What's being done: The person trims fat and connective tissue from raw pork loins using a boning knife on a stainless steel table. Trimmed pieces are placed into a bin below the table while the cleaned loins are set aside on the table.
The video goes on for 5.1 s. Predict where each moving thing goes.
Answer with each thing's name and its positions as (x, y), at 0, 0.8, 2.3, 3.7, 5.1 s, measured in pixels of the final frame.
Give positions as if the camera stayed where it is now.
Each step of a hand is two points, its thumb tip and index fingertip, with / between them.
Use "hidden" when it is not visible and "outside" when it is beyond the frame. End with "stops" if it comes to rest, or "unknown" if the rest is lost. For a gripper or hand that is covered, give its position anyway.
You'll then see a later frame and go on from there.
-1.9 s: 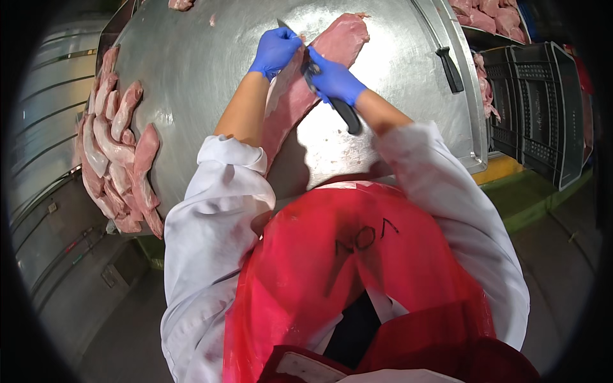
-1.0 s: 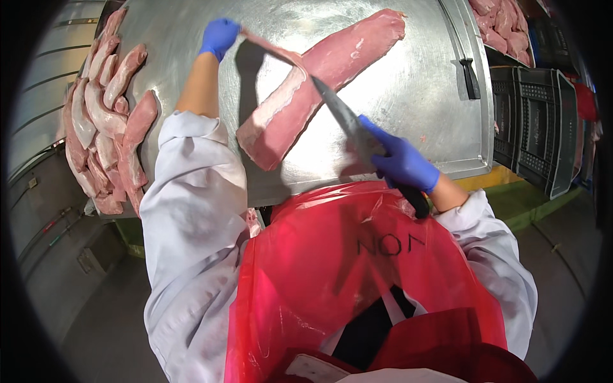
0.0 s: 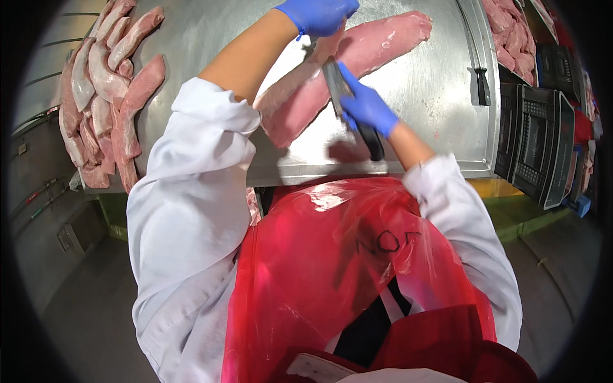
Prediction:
large black-handled knife: (343, 99) (301, 103) (366, 39) (383, 83) (368, 74)
pink pork loin: (330, 72) (330, 72) (342, 60) (366, 81) (381, 68)
thin strip of silverskin: (328, 44) (270, 93) hidden hidden hidden
left hand: (339, 22)/(335, 18) (304, 22)/(307, 19) (314, 102)/(280, 86) (346, 129)/(342, 116) (360, 70)/(358, 75)
right hand: (344, 100)/(341, 67) (300, 106)/(294, 72) (363, 54)/(370, 36) (381, 97)/(389, 63) (374, 87)/(376, 53)

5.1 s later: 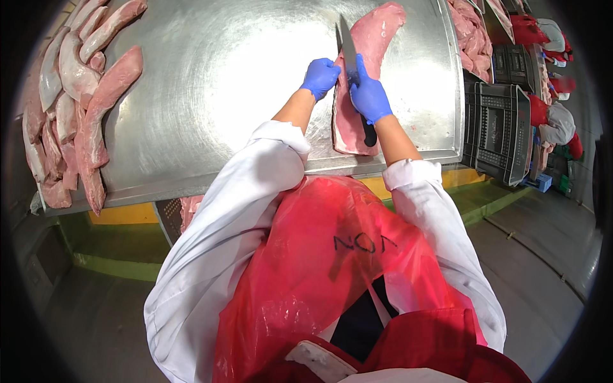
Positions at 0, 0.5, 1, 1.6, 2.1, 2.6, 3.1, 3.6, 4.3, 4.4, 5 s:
large black-handled knife: (352, 72) (352, 103) (362, 141) (306, 120) (325, 131) (359, 76) (398, 136) (444, 126) (444, 126) (444, 126) (398, 91)
pink pork loin: (359, 67) (355, 72) (349, 78) (348, 70) (348, 70) (346, 69) (329, 72) (508, 15) hidden hidden hidden
short cut half of pork loin: hidden hidden hidden hidden hidden hidden (363, 39) (363, 39) (511, 33) (515, 34) hidden
pink meat trimming: hidden (334, 67) (331, 60) (277, 105) (208, 288) hidden hidden hidden hidden hidden hidden
left hand: (338, 69)/(336, 74) (336, 65)/(334, 72) (337, 59)/(334, 58) (245, 111)/(236, 85) (199, 311)/(184, 303) (329, 93)/(306, 68) (308, 50)/(306, 39) (410, 27)/outside (512, 26)/(498, 14) (514, 23)/(501, 14) (179, 90)/(149, 93)
right hand: (358, 83)/(361, 53) (357, 109)/(355, 78) (368, 148)/(356, 118) (314, 126)/(291, 102) (346, 139)/(326, 113) (370, 84)/(356, 55) (404, 157)/(410, 130) (440, 145)/(452, 127) (440, 151)/(450, 132) (441, 150)/(451, 131) (407, 114)/(407, 86)

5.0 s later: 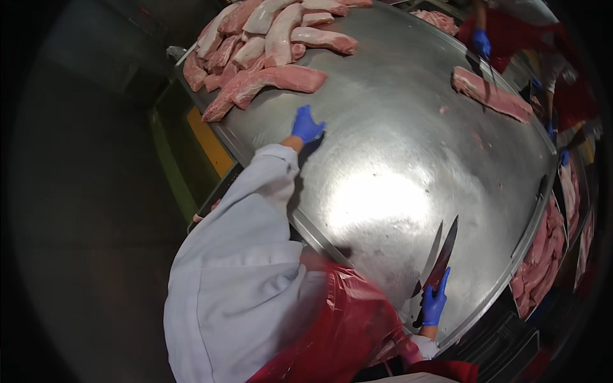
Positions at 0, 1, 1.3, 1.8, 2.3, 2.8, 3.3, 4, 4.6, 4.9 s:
large black-handled knife: (440, 268) (453, 260) (457, 249) (463, 252) (461, 276) (459, 294) (451, 217) (406, 238) (374, 262) (367, 306)
pork loin with white fat layer: (278, 79) (349, 153) (379, 194) (395, 210) (414, 227) (449, 210) (430, 200) (423, 198) (412, 206) (421, 194)
left hand: (325, 125)/(309, 104) (360, 192)/(377, 172) (374, 153)/(365, 146) (411, 159)/(396, 149) (438, 181)/(442, 181) (410, 196)/(431, 178) (429, 201)/(443, 180) (439, 195)/(451, 170) (404, 216)/(424, 194) (416, 210)/(417, 177)
right hand: (428, 290)/(449, 271) (438, 273)/(465, 260) (443, 262)/(469, 251) (449, 263)/(473, 253) (445, 285)/(470, 279) (443, 301)/(467, 297) (443, 224)/(462, 214) (406, 239)/(430, 225) (370, 266)/(394, 253) (356, 326)/(379, 309)

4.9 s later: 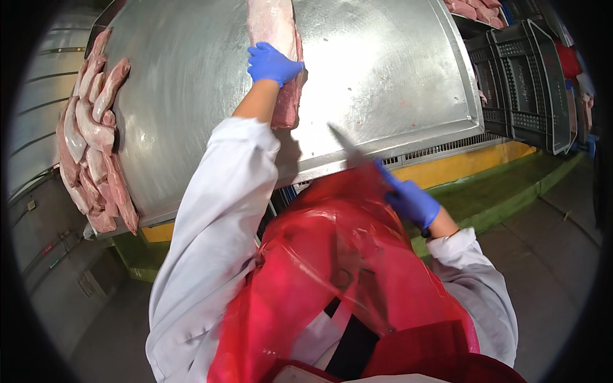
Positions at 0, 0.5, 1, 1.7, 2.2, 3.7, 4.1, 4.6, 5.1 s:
large black-handled knife: (369, 170) (420, 101) (288, 42) (304, 145) (321, 162) (408, 73) (348, 68) (349, 82) (306, 59)
pork loin with white fat layer: (278, 53) (267, 76) (251, 78) (214, 101) (214, 101) (288, 56) (280, 59) (283, 64) (295, 53)
long fatty meat trimming: hidden hidden (236, 104) (203, 160) (198, 262) hidden hidden hidden hidden
wide strip of white fat: hidden hidden hidden hidden hidden hidden hidden (307, 37) (295, 30)
left hand: (293, 64)/(260, 49) (237, 71)/(222, 65) (228, 77)/(226, 71) (163, 139)/(153, 126) (156, 290)/(144, 287) (319, 46)/(316, 45) (316, 35)/(312, 34) (305, 22)/(299, 24) (294, 3)/(295, 5)
right hand: (387, 194)/(379, 159) (426, 123)/(428, 86) (298, 47)/(286, 18) (320, 139)/(280, 136) (344, 153)/(307, 145) (411, 82)/(412, 52) (354, 74)/(348, 45) (350, 82)/(337, 52) (309, 65)/(301, 36)

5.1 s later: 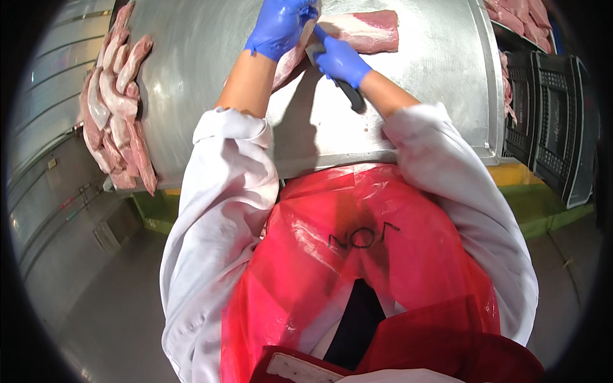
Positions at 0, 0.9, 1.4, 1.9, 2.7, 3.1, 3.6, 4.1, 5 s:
large black-handled knife: (321, 59) (293, 100) (268, 97) (255, 109) (299, 160) (361, 32) (373, 43) (358, 80) (390, 59)
pork loin with white fat layer: (321, 40) (343, 33) (343, 33) (343, 33) (343, 33) (343, 33) (303, 56) (307, 55) (285, 51)
wide strip of white fat: (306, 34) (271, 53) (236, 81) (194, 115) hidden hidden hidden hidden hidden
left hand: (306, 3)/(307, 5) outside (262, 7)/(260, 17) (166, 64)/(173, 75) unknown
right hand: (322, 67)/(319, 33) (293, 108)/(291, 76) (275, 114)/(271, 84) (253, 119)/(252, 93) (247, 153)/(224, 127) (358, 47)/(367, 15) (370, 63)/(384, 33) (355, 88)/(374, 59) (381, 75)/(400, 45)

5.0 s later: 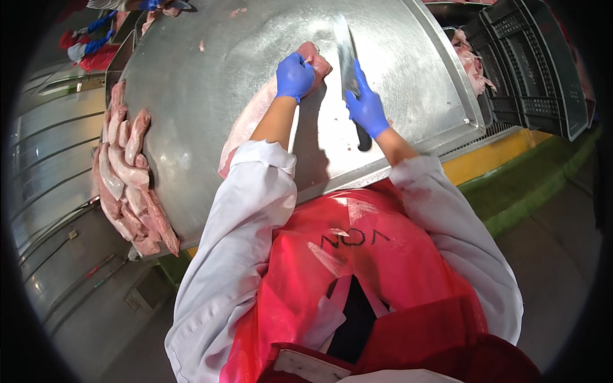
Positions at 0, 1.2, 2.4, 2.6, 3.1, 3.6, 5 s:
large black-handled knife: (351, 79) (322, 109) (287, 104) (296, 114) (299, 116) (259, 122) (219, 162)
narrow strip of fat: hidden (281, 62) (248, 74) (238, 84) (224, 100) (206, 113) (147, 209)
left hand: (308, 63)/(303, 67) (282, 47)/(277, 52) (237, 41)/(240, 45) (220, 47)/(224, 51) (193, 53)/(197, 54) (164, 59)/(169, 57) (73, 185)/(81, 163)
right hand: (347, 95)/(355, 63) (321, 111)/(309, 80) (291, 106)/(274, 85) (300, 113)/(279, 94) (305, 118)/(283, 103) (272, 130)/(252, 110) (229, 172)/(212, 152)

